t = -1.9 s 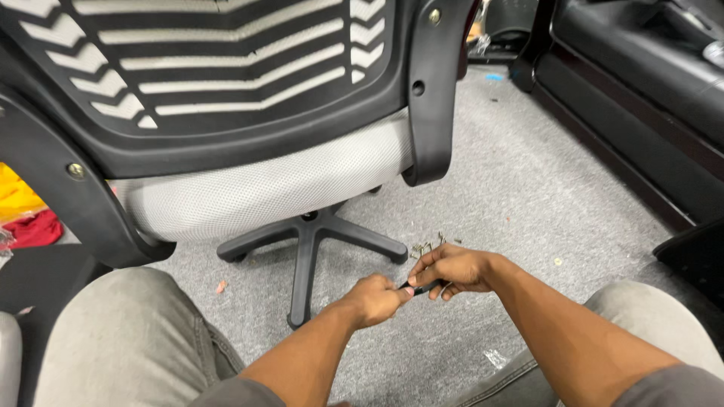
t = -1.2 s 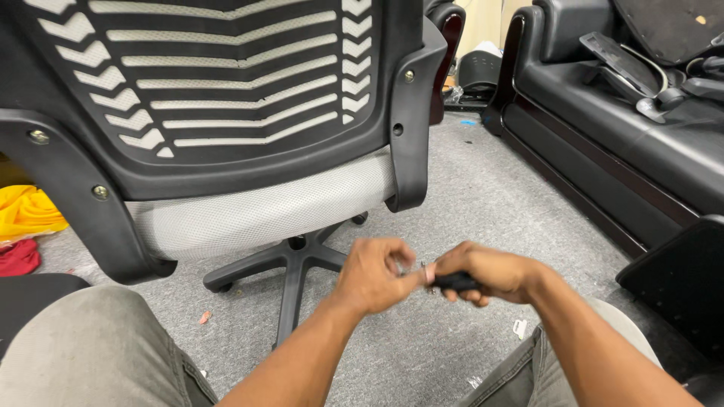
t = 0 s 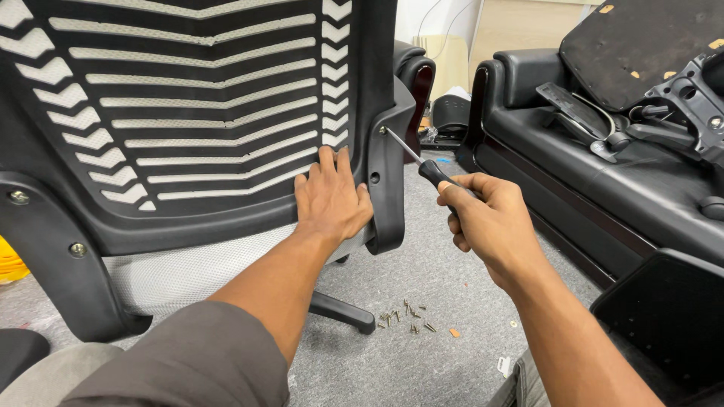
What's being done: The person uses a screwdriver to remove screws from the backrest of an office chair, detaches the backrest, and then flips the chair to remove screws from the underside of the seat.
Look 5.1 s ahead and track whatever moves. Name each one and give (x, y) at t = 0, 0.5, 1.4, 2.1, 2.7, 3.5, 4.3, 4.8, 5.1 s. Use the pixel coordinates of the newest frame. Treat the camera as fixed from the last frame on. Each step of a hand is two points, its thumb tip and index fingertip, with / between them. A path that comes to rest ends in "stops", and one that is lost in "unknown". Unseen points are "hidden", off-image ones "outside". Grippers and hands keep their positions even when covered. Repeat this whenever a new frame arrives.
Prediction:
black-handled screwdriver: (429, 170) (424, 166) (424, 146) (446, 177) (417, 112) (401, 126) (399, 128) (400, 130) (407, 111)
black slatted chair backrest: (215, 96) (215, 96) (215, 96) (215, 96) (215, 85) (242, 129) (243, 130) (241, 131) (235, 122)
office chair with grey seat: (215, 269) (215, 269) (215, 269) (215, 269) (215, 269) (223, 239) (221, 244) (221, 232) (224, 233)
left hand: (362, 191)/(340, 150) (374, 180)/(340, 154) (386, 186)/(346, 153) (364, 180)/(345, 151) (367, 179)/(346, 150) (363, 181)/(332, 192) (347, 197)/(336, 182) (334, 164)/(328, 153) (278, 135)/(271, 144)
right hand: (440, 185)/(438, 199) (432, 189)/(444, 182) (448, 181)/(436, 139) (455, 203)/(451, 202) (377, 111)/(393, 139) (365, 131)/(378, 151) (359, 128)/(390, 136) (359, 129)/(379, 144) (364, 130)/(411, 123)

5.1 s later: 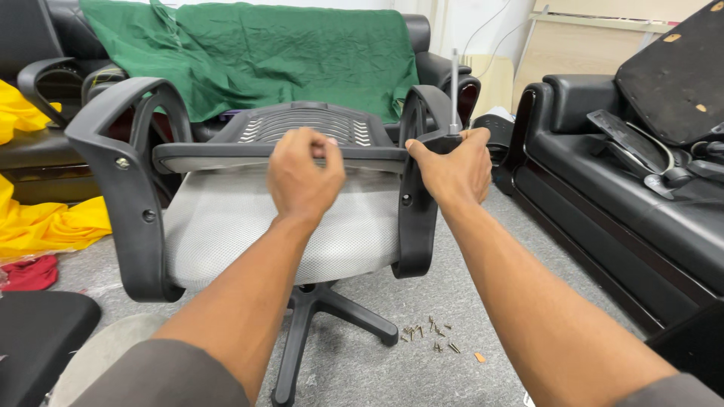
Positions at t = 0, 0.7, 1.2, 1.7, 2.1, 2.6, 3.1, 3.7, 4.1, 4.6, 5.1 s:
black-handled screwdriver: (455, 129) (366, 160) (362, 141) (363, 83) (398, 42) (535, 53) outside (721, 231) (626, 273) (587, 315) (579, 323)
black slatted chair backrest: (294, 127) (290, 128) (281, 113) (274, 55) (295, 14) (433, 23) (566, 65) (590, 156) (538, 218) (514, 267) (511, 280)
office chair with grey seat: (277, 226) (263, 223) stops
left hand: (331, 141)/(323, 149) (240, 138)/(244, 145) (239, 131)/(246, 137) (227, 79)/(239, 84) (251, 41)/(261, 43) (410, 49)/(408, 51) (552, 98)/(540, 104) (577, 188)/(566, 182) (531, 237)/(528, 239) (507, 283)/(505, 287) (506, 292)/(506, 300)
right hand: (410, 144)/(456, 140) (341, 130)/(339, 158) (332, 129)/(332, 139) (330, 71)/(331, 83) (362, 30)/(359, 45) (494, 32)/(490, 50) (685, 96)/(672, 110) (672, 205)/(671, 211) (598, 257)/(597, 262) (564, 301)/(563, 306) (558, 309)/(558, 314)

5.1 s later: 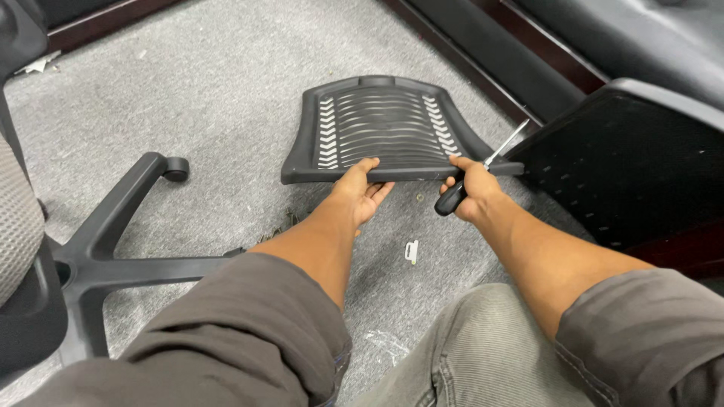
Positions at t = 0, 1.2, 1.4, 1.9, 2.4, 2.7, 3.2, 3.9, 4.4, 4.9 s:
black-handled screwdriver: (482, 167) (403, 135) (366, 96) hidden hidden hidden hidden hidden hidden hidden
black slatted chair backrest: (382, 129) (393, 161) stops
office chair with grey seat: (20, 237) (20, 237) (20, 237) (20, 237) (20, 237) (20, 237) (20, 237) outside outside outside
left hand: (375, 159)/(379, 169) (309, 172)/(317, 170) (261, 157)/(286, 149) unknown
right hand: (453, 156)/(453, 162) (377, 120)/(373, 122) (317, 84)/(313, 92) unknown

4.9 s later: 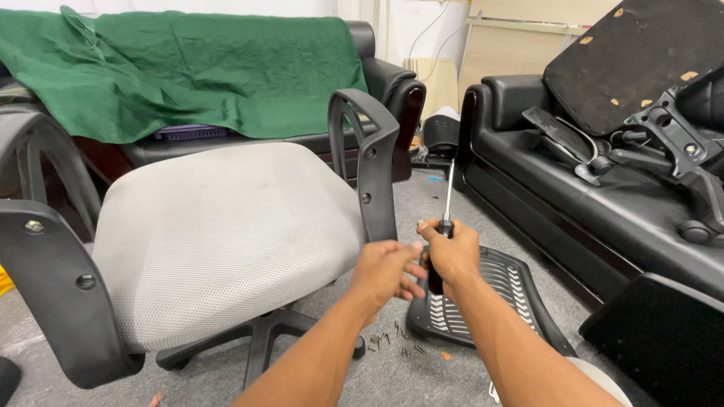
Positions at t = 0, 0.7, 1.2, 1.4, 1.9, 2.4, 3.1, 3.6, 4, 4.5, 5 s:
black-handled screwdriver: (445, 227) (445, 294) (431, 298) (431, 300) (437, 300) (426, 290) (414, 277) (368, 264) (316, 252) (202, 221) (74, 191)
brass screw: (422, 225) (429, 301) (419, 315) (420, 317) (422, 319) hidden hidden hidden hidden hidden hidden
brass screw: (34, 226) (34, 226) (34, 226) (34, 226) (34, 226) (34, 226) (34, 226) (34, 226) (34, 226) (34, 226) outside
left hand: (415, 244)/(419, 260) (404, 301)/(404, 307) (399, 307)/(399, 312) (401, 308)/(402, 313) (401, 303)/(401, 308) (386, 304)/(387, 306) (349, 303)/(350, 307) (308, 304)/(310, 315) (242, 290)/(246, 308) (65, 264)/(79, 287) outside
right hand: (422, 227)/(422, 230) (428, 298)/(432, 300) (417, 304)/(422, 305) (418, 305)/(424, 307) (424, 306)/(428, 305) (412, 295)/(416, 296) (392, 286)/(397, 291) (346, 278)/(351, 282) (291, 262)/(295, 267) (164, 237)/(180, 231) (25, 209)/(45, 203)

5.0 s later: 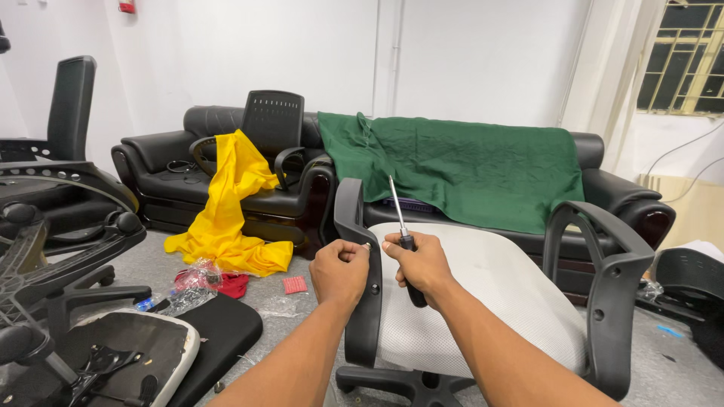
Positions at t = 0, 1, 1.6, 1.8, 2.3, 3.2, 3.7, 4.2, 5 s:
black-handled screwdriver: (406, 241) (401, 241) (483, 303) (535, 350) outside outside outside outside outside
office chair with grey seat: (475, 296) (475, 296) (475, 296) (475, 296) (475, 296) (475, 296) (475, 296) (475, 296) (464, 309)
brass screw: (368, 245) (372, 250) (451, 310) (498, 354) outside outside outside hidden hidden
left hand: (365, 247)/(361, 257) (373, 253)/(371, 258) (450, 318)/(449, 312) (502, 365)/(496, 359) outside outside outside outside (382, 369)/(332, 354)
right hand: (386, 245)/(387, 243) (376, 247)/(376, 245) (455, 309)/(456, 311) (502, 357)/(502, 353) outside outside outside outside (584, 395)/(617, 392)

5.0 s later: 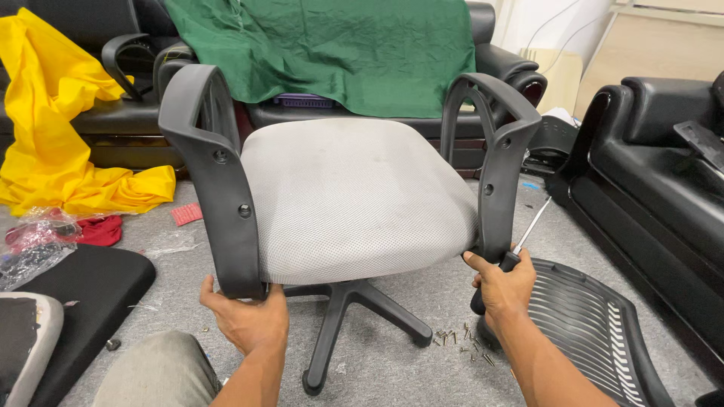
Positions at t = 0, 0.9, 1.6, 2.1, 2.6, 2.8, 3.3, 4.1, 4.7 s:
black-handled screwdriver: (511, 259) (512, 264) (510, 269) (510, 264) (498, 260) (495, 259) stops
office chair with grey seat: (353, 201) (359, 204) (361, 207) (361, 202) (356, 201) (353, 205) (357, 204) (368, 205) (371, 204)
left hand: (276, 283)/(212, 282) (270, 280)/(242, 279) (267, 282)/(239, 281) (268, 275)/(238, 271) (270, 278)/(244, 273) (270, 281)/(244, 275) (273, 270)/(249, 265) (278, 271)/(260, 268) (281, 268)/(265, 267)
right hand: (467, 257)/(493, 248) (470, 261)/(494, 256) (471, 265)/(488, 261) (467, 257)/(480, 266) (459, 257)/(471, 265) (456, 251)/(469, 257) (454, 248)/(464, 254) (457, 241)/(463, 245) (457, 244)/(466, 244)

